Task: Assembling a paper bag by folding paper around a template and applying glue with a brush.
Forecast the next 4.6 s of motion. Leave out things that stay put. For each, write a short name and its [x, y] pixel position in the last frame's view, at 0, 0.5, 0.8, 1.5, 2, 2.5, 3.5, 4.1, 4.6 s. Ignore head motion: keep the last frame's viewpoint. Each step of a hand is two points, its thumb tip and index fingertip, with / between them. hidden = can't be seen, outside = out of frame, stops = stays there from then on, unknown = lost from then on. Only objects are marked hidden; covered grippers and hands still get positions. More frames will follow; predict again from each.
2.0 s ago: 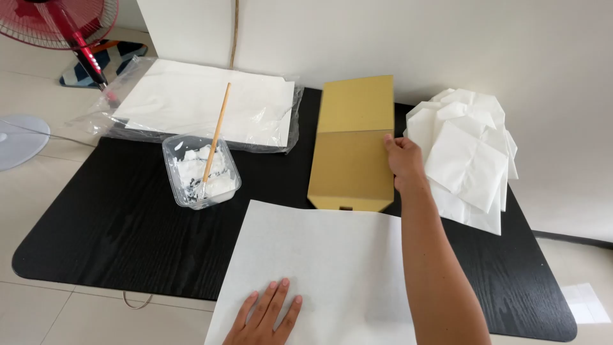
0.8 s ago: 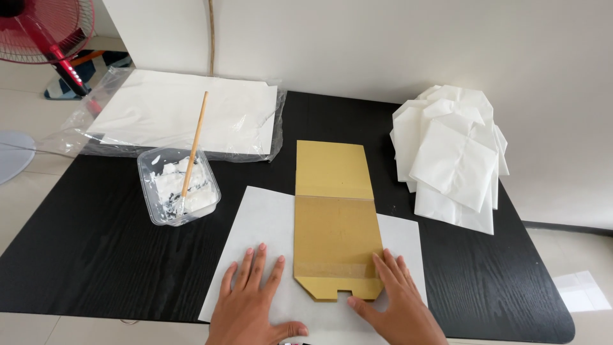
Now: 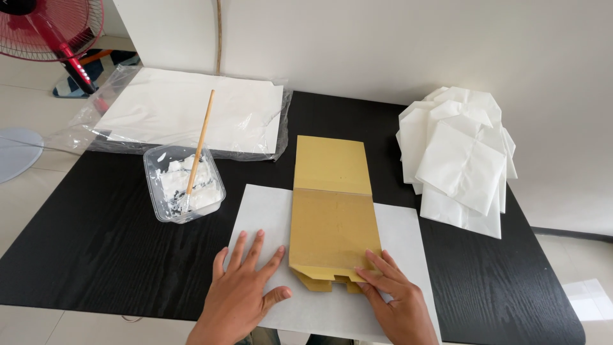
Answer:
left hand: [292, 290]/[283, 249] [293, 284]/[283, 242] [296, 284]/[281, 243] [289, 284]/[287, 255] [286, 309]/[236, 257] [241, 316]/[250, 306] [291, 325]/[268, 260] [306, 307]/[255, 229] [282, 210]/[273, 202]
right hand: [362, 287]/[356, 269] [354, 285]/[350, 270] [355, 286]/[349, 269] [345, 288]/[346, 269] stops

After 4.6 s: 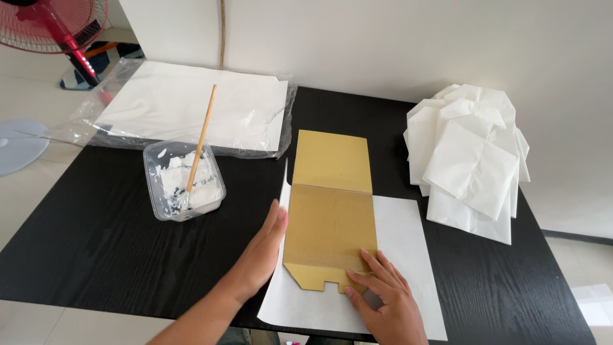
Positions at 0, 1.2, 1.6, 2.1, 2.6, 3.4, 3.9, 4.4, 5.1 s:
left hand: [283, 211]/[275, 202] [276, 201]/[251, 217] [281, 201]/[258, 217] [273, 201]/[250, 217] [282, 202]/[282, 194] [284, 191]/[303, 209] [260, 214]/[236, 230] [257, 210]/[238, 222] [287, 210]/[278, 192]

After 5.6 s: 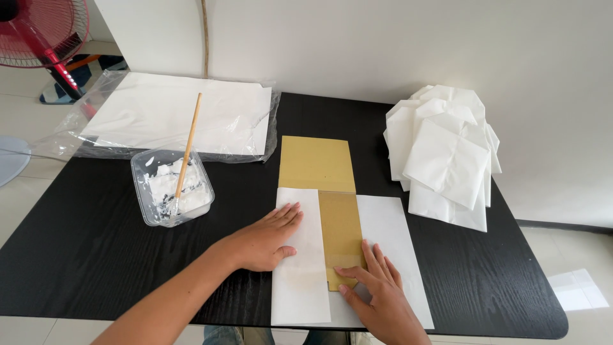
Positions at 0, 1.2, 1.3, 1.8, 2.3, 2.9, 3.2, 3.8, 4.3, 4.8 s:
white paper sheet: [312, 265] [313, 259] [314, 260] [312, 258] [314, 261] [316, 256] [316, 256] [361, 253] [371, 255] [367, 254]
left hand: [294, 249]/[302, 214] [292, 305]/[306, 230] [288, 310]/[306, 237] [276, 318]/[308, 235] [300, 256]/[308, 238] [304, 290]/[331, 215] [305, 293]/[333, 216] [319, 281]/[334, 216] [319, 280]/[333, 216] [312, 248]/[324, 204]
right hand: [344, 288]/[336, 277] [345, 290]/[340, 275] [345, 291]/[339, 276] [345, 291]/[341, 275] [346, 288]/[341, 278] [343, 288]/[340, 271] [378, 280]/[389, 252] [398, 262]/[422, 259] [386, 256]/[419, 248] [384, 254]/[369, 250]

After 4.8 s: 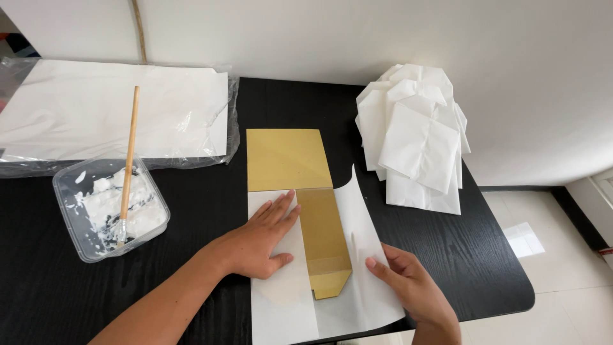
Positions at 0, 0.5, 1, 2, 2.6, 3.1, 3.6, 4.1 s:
white paper sheet: [350, 259] [304, 265] stops
left hand: [291, 258]/[300, 207] [296, 260]/[288, 201] [300, 260]/[298, 204] [301, 275]/[295, 213] [308, 257]/[296, 206] [299, 237]/[292, 199] [306, 249]/[291, 198] [308, 257]/[291, 198]
right hand: [368, 259]/[351, 253] [344, 255]/[324, 263] [307, 278]/[301, 245] [315, 236]/[315, 204] [307, 226]/[313, 198] [293, 317]/[314, 257] outside/[330, 282] [302, 268]/[328, 222]

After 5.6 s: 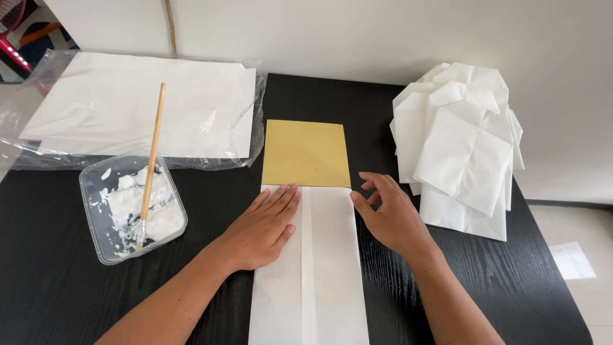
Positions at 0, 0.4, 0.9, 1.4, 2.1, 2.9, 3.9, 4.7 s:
white paper sheet: [308, 266] [309, 265] [309, 267] [303, 281] [367, 266] [379, 226] stops
wooden glue brush: [152, 159] [152, 159] [152, 159] [152, 159] [152, 159] [159, 157] [140, 150] [145, 155]
left hand: [294, 228]/[300, 198] [296, 229]/[298, 199] [316, 245]/[314, 215] [343, 259]/[350, 247] [357, 262]/[355, 223] [371, 253]/[376, 206] [374, 250]/[372, 209] [365, 228]/[363, 200]
right hand: [354, 195]/[362, 177] [327, 209]/[341, 181] [362, 182]/[365, 170] [407, 177]/[389, 183] [400, 168]/[400, 162] [136, 119]/[175, 112] [119, 141]/[120, 126] [136, 143]/[140, 133]

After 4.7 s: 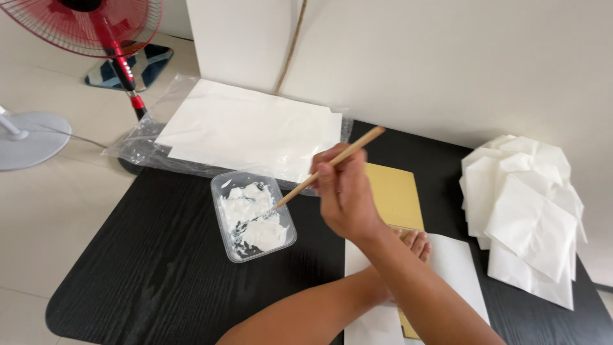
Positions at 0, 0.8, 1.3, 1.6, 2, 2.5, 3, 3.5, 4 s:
white paper sheet: [448, 278] [448, 278] [448, 278] [448, 278] [413, 325] [410, 313] [416, 320] stops
wooden glue brush: [314, 177] outside [547, 344] outside outside outside outside outside outside
left hand: [428, 270]/[428, 243] [437, 307]/[432, 250] [425, 308]/[426, 250] [433, 308]/[427, 255] [457, 270]/[446, 244] [453, 271]/[448, 239] [462, 274]/[454, 255] [459, 266]/[457, 245] [451, 257]/[455, 235]
right hand: [323, 169]/[326, 162] outside outside outside outside outside outside outside [593, 343]/[591, 335]

